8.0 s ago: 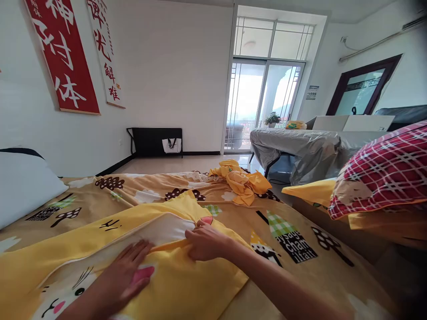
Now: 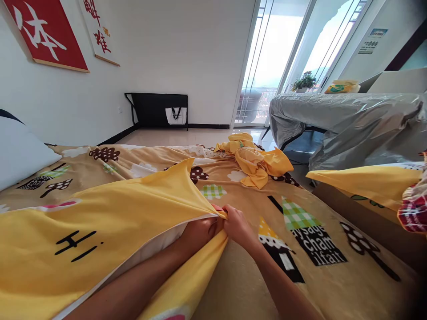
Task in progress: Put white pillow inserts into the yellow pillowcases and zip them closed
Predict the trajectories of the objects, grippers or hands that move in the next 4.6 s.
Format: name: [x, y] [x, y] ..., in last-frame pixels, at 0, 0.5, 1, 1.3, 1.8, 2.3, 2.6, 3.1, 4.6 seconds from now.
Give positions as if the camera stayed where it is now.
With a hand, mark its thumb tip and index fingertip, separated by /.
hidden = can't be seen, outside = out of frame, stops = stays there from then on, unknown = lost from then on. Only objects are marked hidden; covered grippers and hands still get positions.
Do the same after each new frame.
left hand: [218, 221]/[223, 215] [222, 234]/[229, 236] [226, 238]/[235, 240] [223, 234]/[231, 229] [218, 237]/[223, 232] [216, 232]/[224, 222] [215, 231]/[224, 221] [221, 223]/[227, 227] [228, 234]/[233, 222]
right hand: [227, 220]/[220, 214] [231, 221]/[225, 217] [230, 218]/[225, 219] [230, 219]/[223, 219] [226, 224]/[224, 225] [227, 220]/[219, 217] stops

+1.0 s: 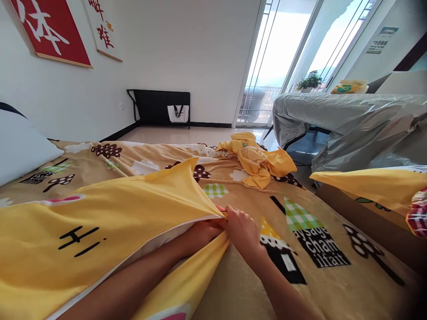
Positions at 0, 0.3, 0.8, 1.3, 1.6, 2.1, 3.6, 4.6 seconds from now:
left hand: [228, 237]/[237, 239] [225, 233]/[233, 228] [220, 235]/[224, 231] [217, 231]/[226, 221] [216, 229]/[225, 220] [223, 222]/[229, 226] [229, 233]/[235, 221] [227, 241]/[237, 226]
right hand: [232, 218]/[227, 218] [232, 218]/[225, 218] [228, 223]/[226, 224] [229, 219]/[221, 216] [227, 219]/[219, 214] [228, 218]/[221, 216] [225, 217]/[221, 214] [222, 222]/[225, 207]

